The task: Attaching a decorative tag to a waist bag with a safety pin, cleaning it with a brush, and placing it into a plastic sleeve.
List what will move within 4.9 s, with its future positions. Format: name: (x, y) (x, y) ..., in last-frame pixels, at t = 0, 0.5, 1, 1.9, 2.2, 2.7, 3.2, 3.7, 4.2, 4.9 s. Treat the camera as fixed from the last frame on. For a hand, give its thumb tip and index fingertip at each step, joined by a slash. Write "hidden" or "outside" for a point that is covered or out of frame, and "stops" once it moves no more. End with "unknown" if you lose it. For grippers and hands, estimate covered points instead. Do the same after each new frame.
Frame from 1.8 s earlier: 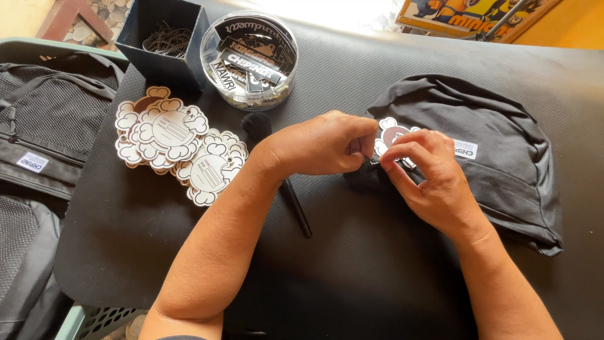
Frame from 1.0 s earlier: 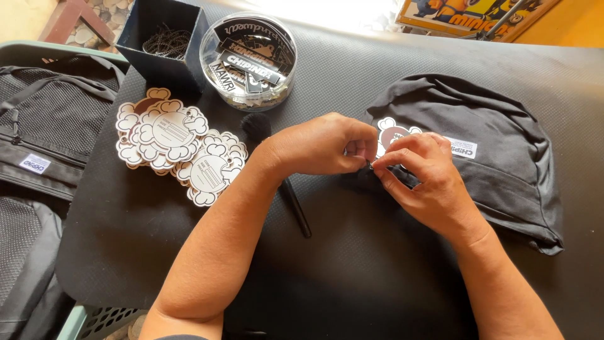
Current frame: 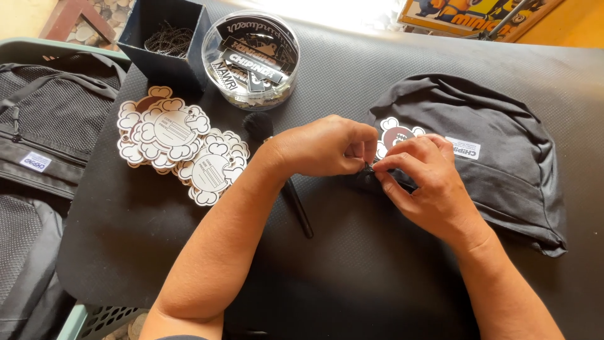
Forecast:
white and brown crossbones tag: (397, 137) (397, 136) (399, 136) (396, 136) (396, 135) (397, 136) (398, 136) (398, 137) (388, 147) (397, 148)
small metal ball chain fastener: (370, 167) (367, 169) (367, 168) (369, 165) (367, 164) (366, 162) (366, 163) (367, 160) (384, 160) hidden
left hand: (361, 165)/(371, 159) (361, 165)/(372, 160) (361, 168)/(369, 162) (361, 161)/(368, 160) (361, 161)/(368, 155) (364, 162)/(367, 150) (366, 161)/(365, 151) (364, 158)/(364, 151) (371, 176)/(369, 168) (382, 172)/(376, 172)
right hand: (377, 175)/(380, 170) (371, 174)/(376, 170) (374, 169)/(380, 168) (377, 171)/(376, 167) (376, 168)/(375, 162) (369, 173)/(371, 164) (368, 171)/(373, 162) (366, 166)/(369, 166) (388, 162)/(396, 161) (426, 167)/(417, 142)

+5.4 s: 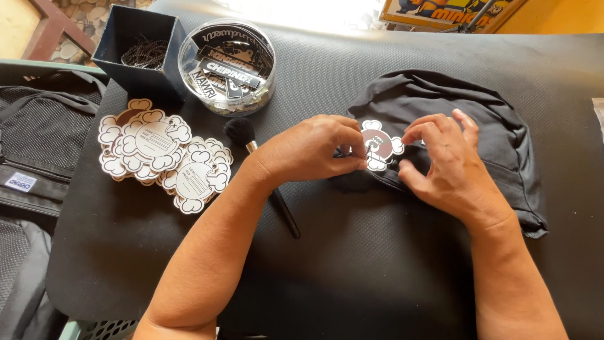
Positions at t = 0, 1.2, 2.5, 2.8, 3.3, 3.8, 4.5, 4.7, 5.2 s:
white and brown crossbones tag: (377, 144) (376, 154) (376, 162) stops
small metal ball chain fastener: hidden (381, 123) (398, 125) (400, 129) stops
left hand: (365, 166)/(356, 165) (376, 134)/(380, 132) (390, 141)/(397, 135) (394, 143)/(402, 136) (392, 142)/(400, 137) (394, 144)/(399, 141) stops
right hand: (405, 164)/(406, 144) (405, 135)/(399, 130) (402, 130)/(403, 122) (403, 128)/(405, 123) (401, 132)/(399, 124) (402, 131)/(403, 128) (420, 127)/(409, 121) (407, 133)/(406, 128) (411, 130)/(407, 126)

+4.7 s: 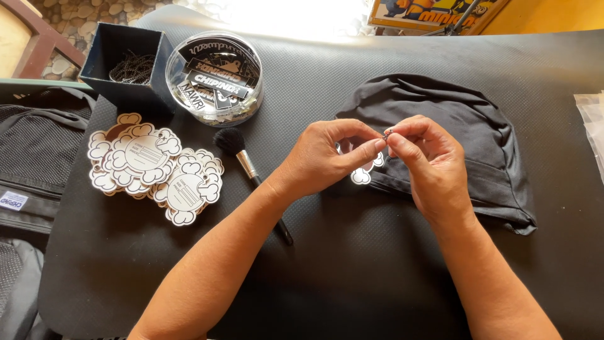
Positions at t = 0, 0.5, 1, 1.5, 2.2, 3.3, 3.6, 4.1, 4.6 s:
small metal ball chain fastener: (386, 136) (386, 136) (378, 139) hidden hidden (379, 147) (382, 145) (378, 151) hidden
left hand: (382, 148)/(386, 143) (383, 149)/(387, 144) (377, 148)/(380, 147) (373, 152)/(377, 150) (371, 150)/(374, 150) (371, 150)/(370, 151) (368, 145)/(366, 149) (372, 148)/(372, 149) (378, 152)/(372, 153)
right hand: (393, 137)/(392, 132) (396, 135)/(392, 131) (383, 144)/(376, 134) (386, 146)/(384, 141) (383, 145)/(375, 145) (381, 155)/(379, 140) (379, 148)/(377, 130) (374, 161)/(376, 144) (380, 164)/(375, 163)

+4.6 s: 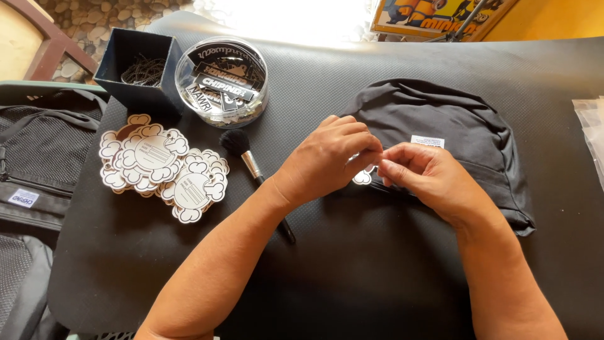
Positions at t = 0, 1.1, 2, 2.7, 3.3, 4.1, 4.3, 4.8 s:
white and brown crossbones tag: (365, 173) (374, 152) (373, 159) (367, 166) (371, 163) stops
small metal ball chain fastener: hidden (384, 136) (376, 142) (373, 141) (378, 145) (378, 146) (377, 148) (374, 140)
right hand: (382, 165)/(376, 164) (388, 151)/(384, 129) (371, 157)/(368, 137) (367, 161)/(374, 148) (381, 152)/(379, 139) (388, 146)/(391, 132) (383, 147)/(393, 137) (387, 139)/(391, 138)

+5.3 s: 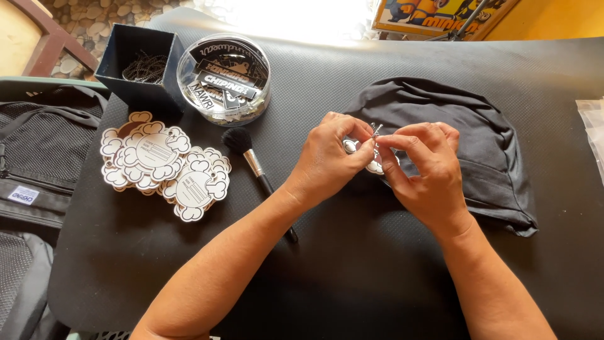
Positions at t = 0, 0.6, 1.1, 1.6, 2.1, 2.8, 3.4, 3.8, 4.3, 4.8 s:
small metal ball chain fastener: (376, 133) (378, 128) (385, 132) (387, 134) (387, 140) (390, 140) (392, 141) (394, 142) (395, 140) (398, 137)
left hand: (374, 142)/(369, 147) (376, 140)/(374, 143) (380, 144)/(387, 144) (382, 143)/(390, 141) (384, 150)/(389, 147) (388, 153)/(386, 148) (392, 151)/(388, 146) (395, 150)/(386, 147) (394, 149)/(389, 144) (396, 147)/(392, 140)
right hand: (380, 146)/(379, 142) (386, 142)/(382, 134) (386, 143)/(389, 136) (389, 144)/(394, 139) (387, 147)/(388, 144) (394, 142)/(394, 144) (400, 142)/(400, 143) stops

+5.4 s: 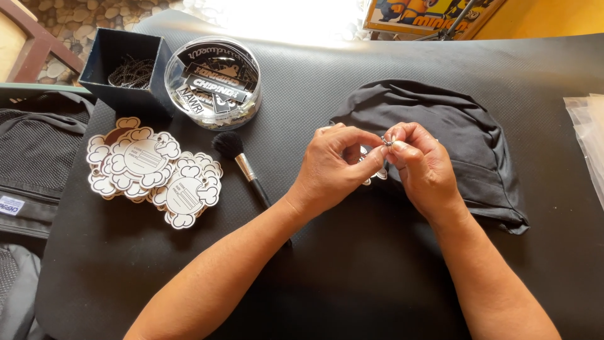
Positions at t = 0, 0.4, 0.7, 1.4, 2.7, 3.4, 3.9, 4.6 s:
white and brown crossbones tag: (374, 168) (370, 174) (364, 167) (361, 164) (359, 146) stops
small metal ball chain fastener: (387, 143) (387, 142) (380, 136) (370, 128) (357, 158) stops
left hand: (386, 152)/(383, 145) (388, 151)/(387, 143) (379, 145)/(380, 135) (364, 133)/(368, 129) (354, 167)/(348, 160) (351, 156)/(349, 154) (354, 163)/(351, 159) (352, 163)/(347, 160)
right hand: (396, 142)/(397, 144) (396, 142)/(396, 144) (396, 133)/(388, 125) (381, 141)/(375, 133) (365, 165)/(361, 154) (358, 165)/(360, 157) stops

